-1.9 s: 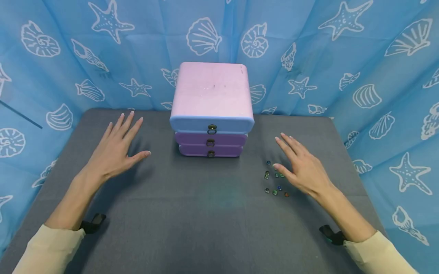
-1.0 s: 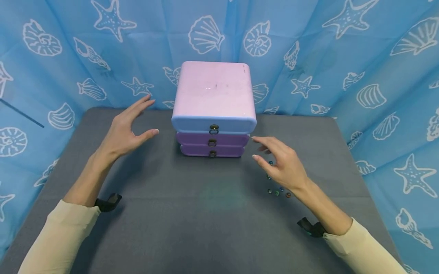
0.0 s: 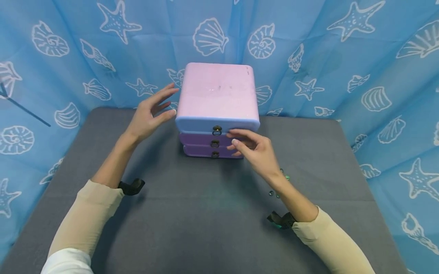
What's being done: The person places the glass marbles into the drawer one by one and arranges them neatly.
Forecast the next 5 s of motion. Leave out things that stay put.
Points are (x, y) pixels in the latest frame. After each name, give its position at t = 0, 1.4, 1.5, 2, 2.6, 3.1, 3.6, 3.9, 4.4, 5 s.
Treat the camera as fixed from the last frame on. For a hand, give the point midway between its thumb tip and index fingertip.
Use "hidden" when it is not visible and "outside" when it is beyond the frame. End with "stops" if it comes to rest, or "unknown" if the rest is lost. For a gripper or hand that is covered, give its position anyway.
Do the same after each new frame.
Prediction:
light blue plastic drawer: (217, 126) (217, 126) (217, 126) (217, 126) (217, 131) (217, 137) (217, 141) (218, 143) (218, 146) (218, 150)
left hand: (180, 101) (188, 98) stops
right hand: (235, 137) (213, 134) (213, 135) (214, 137) (214, 144) (215, 153) (215, 161) (215, 168) (216, 176) (215, 185)

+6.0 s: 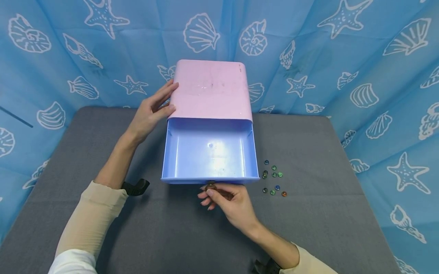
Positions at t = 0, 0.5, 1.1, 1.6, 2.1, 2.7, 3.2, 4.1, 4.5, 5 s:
right hand: (210, 192) (212, 191) (224, 196) (244, 198) (261, 197) (280, 192) (290, 189) stops

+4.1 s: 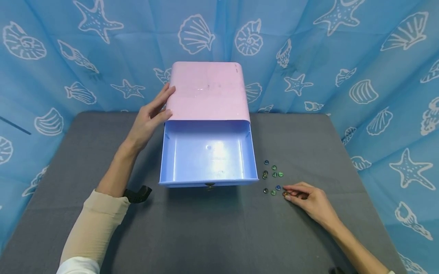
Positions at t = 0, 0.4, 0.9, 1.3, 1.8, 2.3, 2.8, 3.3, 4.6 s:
orange glass marble: (285, 193) (285, 193) (284, 189) (286, 181) (285, 168) (277, 156) (269, 144) (252, 137) (205, 127)
right hand: (289, 193) (287, 194) (288, 190) (290, 182) (291, 169) (282, 158) (275, 147) (259, 139) (210, 131)

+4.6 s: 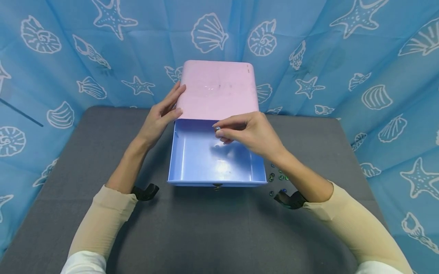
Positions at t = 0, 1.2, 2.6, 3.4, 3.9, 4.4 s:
orange glass marble: (217, 129) (203, 144) (189, 179) stops
right hand: (221, 132) (208, 147) (209, 149) (235, 131) (257, 132) (273, 135)

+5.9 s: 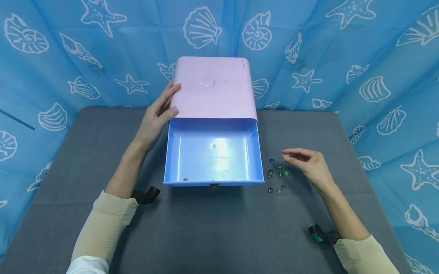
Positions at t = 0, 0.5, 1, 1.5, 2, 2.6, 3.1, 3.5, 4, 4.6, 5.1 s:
green glass marble: (286, 173) (286, 173) (286, 173) (286, 173) (286, 172) (286, 169) (286, 167) (285, 163) (284, 158) (280, 151) (274, 145)
right hand: (288, 155) (292, 161) (295, 169) (292, 172) (290, 171) (291, 168) (293, 166) (291, 162) (290, 158) (285, 152) (280, 146)

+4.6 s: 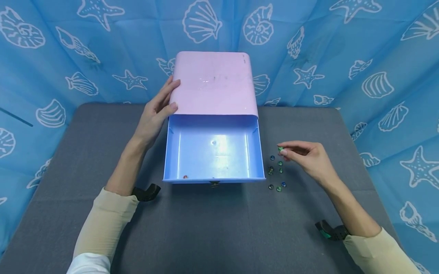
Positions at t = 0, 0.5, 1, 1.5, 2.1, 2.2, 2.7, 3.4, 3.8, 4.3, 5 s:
green glass marble: (281, 148) (275, 142) (269, 138) (261, 134) (250, 128) (247, 127) (234, 123) (218, 122) (212, 124) (206, 129) (202, 141)
right hand: (286, 150) (280, 143) (275, 139) (267, 134) (256, 129) (253, 129) (239, 125) (223, 125) (217, 125) (211, 131) (207, 142)

